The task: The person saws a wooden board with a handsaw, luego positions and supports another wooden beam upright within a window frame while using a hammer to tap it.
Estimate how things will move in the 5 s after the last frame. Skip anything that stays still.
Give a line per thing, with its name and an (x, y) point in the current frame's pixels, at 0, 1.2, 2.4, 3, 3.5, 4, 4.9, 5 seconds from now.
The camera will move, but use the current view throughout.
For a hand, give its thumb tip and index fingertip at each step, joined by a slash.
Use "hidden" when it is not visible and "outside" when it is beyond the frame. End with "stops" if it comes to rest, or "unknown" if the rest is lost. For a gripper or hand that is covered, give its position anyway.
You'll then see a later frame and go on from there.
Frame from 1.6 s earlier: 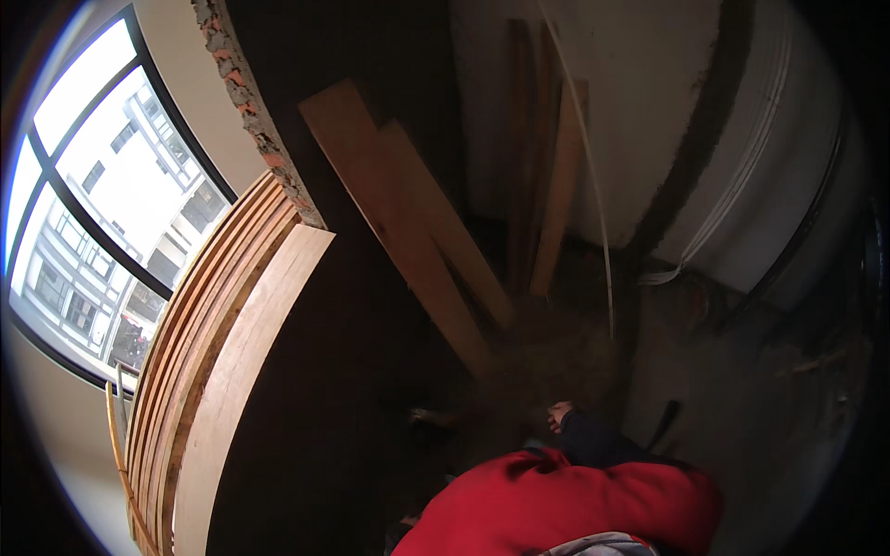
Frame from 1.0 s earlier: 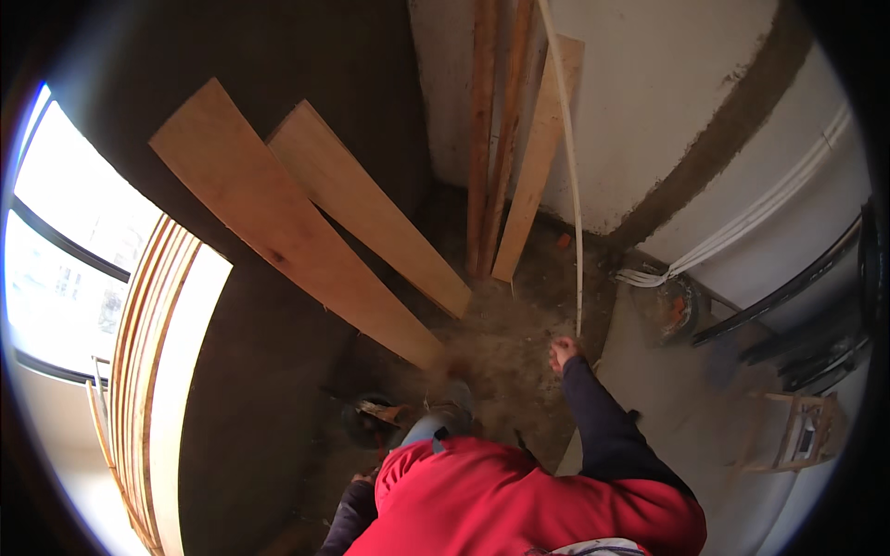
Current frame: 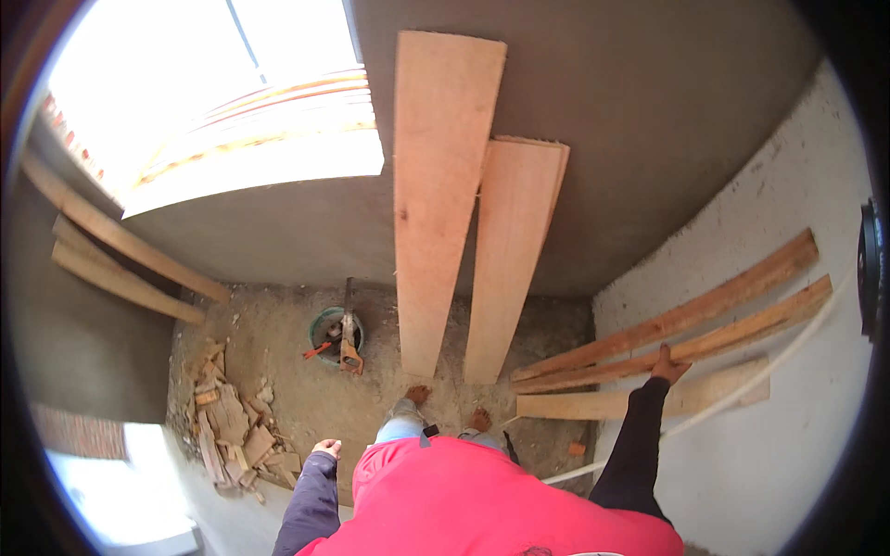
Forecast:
long wooden beam: (677, 353) (168, 44) outside outside outside (105, 198) (151, 458) (175, 452)
left hand: (339, 442)/(334, 439) (65, 122)/(86, 98) outside outside (190, 3)/(181, 1) (114, 247)/(87, 250) (145, 484)/(150, 478) (163, 476)/(170, 476)

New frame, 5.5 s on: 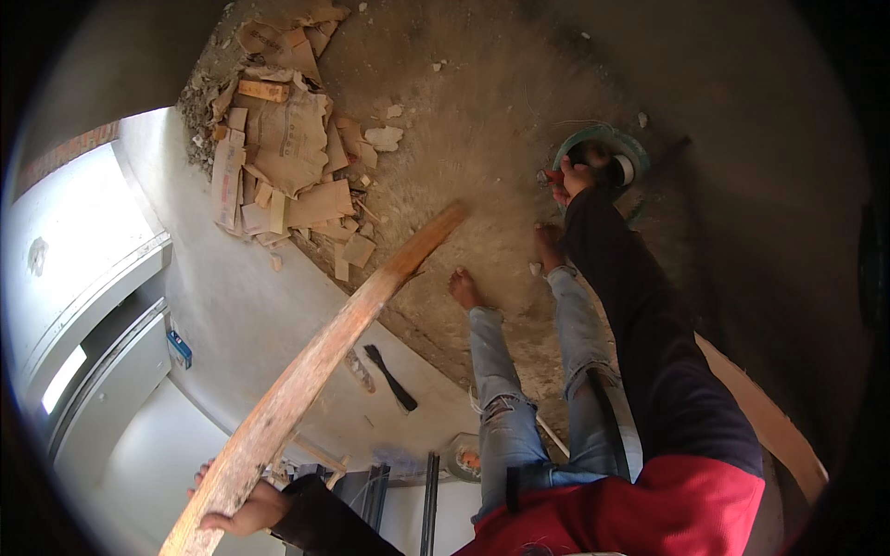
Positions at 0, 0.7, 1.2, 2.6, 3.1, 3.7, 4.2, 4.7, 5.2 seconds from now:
long wooden beam: (295, 389) (286, 406) (213, 503) (217, 516) outside hidden (159, 544) (232, 426) (290, 345)
orange-handled claw hammer: (558, 175) (606, 213) (582, 338) outside hidden outside (634, 364) (609, 227) (586, 197)
left hand: (205, 527)/(193, 485) (201, 522)/(194, 485) (203, 504)/(202, 473) (211, 508)/(204, 495) outside unknown
right hand: (562, 162)/(558, 170) (603, 220)/(605, 224) (578, 371)/(580, 354) outside unknown

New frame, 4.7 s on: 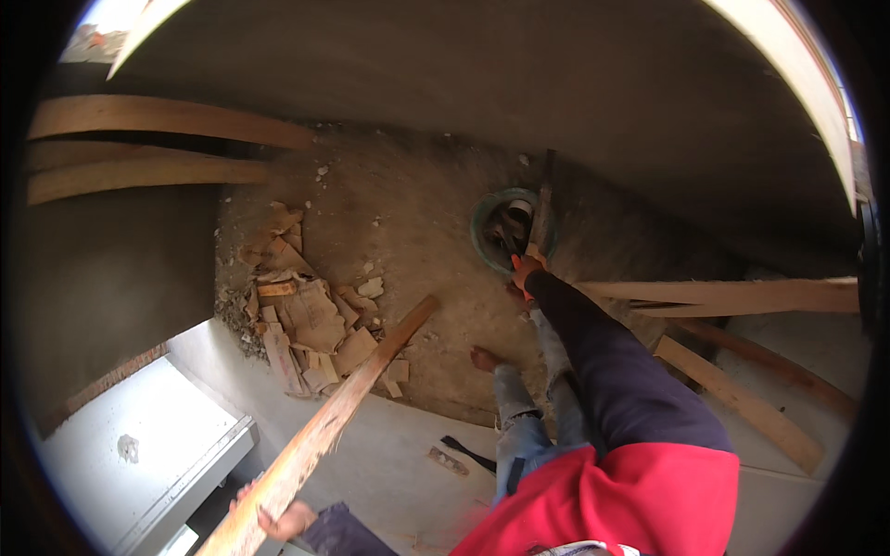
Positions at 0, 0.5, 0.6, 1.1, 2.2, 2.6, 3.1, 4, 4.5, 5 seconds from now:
long wooden beam: (309, 445) (333, 406) (330, 405) (312, 442) (374, 471) (377, 450) (406, 445) (387, 435) (331, 409) hidden
left hand: (257, 510)/(232, 496) (238, 484)/(226, 475) (237, 484)/(226, 474) (254, 518)/(248, 515) outside (389, 478)/(389, 475) (470, 350)/(473, 353) (466, 349)/(467, 356) (375, 366)/(365, 354) unknown
right hand: (511, 277)/(522, 265) (502, 256)/(507, 246) (509, 266)/(512, 260) (532, 281)/(534, 284) (525, 273)/(524, 274) (533, 293)/(533, 295) (520, 214)/(520, 216) (523, 225)/(530, 226) (505, 251)/(500, 251) (441, 420)/(451, 371)

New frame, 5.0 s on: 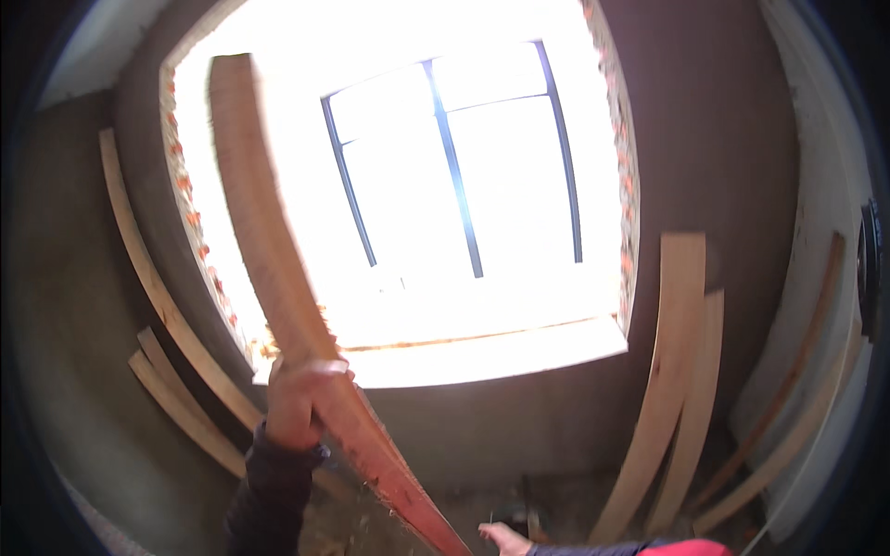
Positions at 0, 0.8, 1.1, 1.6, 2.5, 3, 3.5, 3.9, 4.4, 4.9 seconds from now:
long wooden beam: (303, 341) (542, 174) (510, 179) (498, 177) (496, 237) (485, 235) (474, 238) (469, 236) (477, 257) (474, 242)
small dark pencil: hidden hidden hidden hidden (588, 492) (577, 476) (537, 394) (531, 393) (520, 415) (575, 487)
left hand: (319, 380)/(324, 354) (542, 191)/(517, 193) (538, 202)/(526, 199) (519, 200)/(510, 194) (505, 170)/(501, 169) (490, 159)/(491, 159) (483, 162)/(490, 157) (478, 146)/(487, 150) (485, 189)/(489, 185) (480, 185)/(477, 179)
right hand: outside/(473, 535) (530, 319)/(544, 294) (504, 295)/(516, 273) (487, 283)/(498, 262) (592, 499)/(592, 497) (569, 475)/(565, 475) (540, 395)/(538, 399) (533, 393)/(531, 399) (525, 417)/(525, 421) (570, 486)/(572, 490)

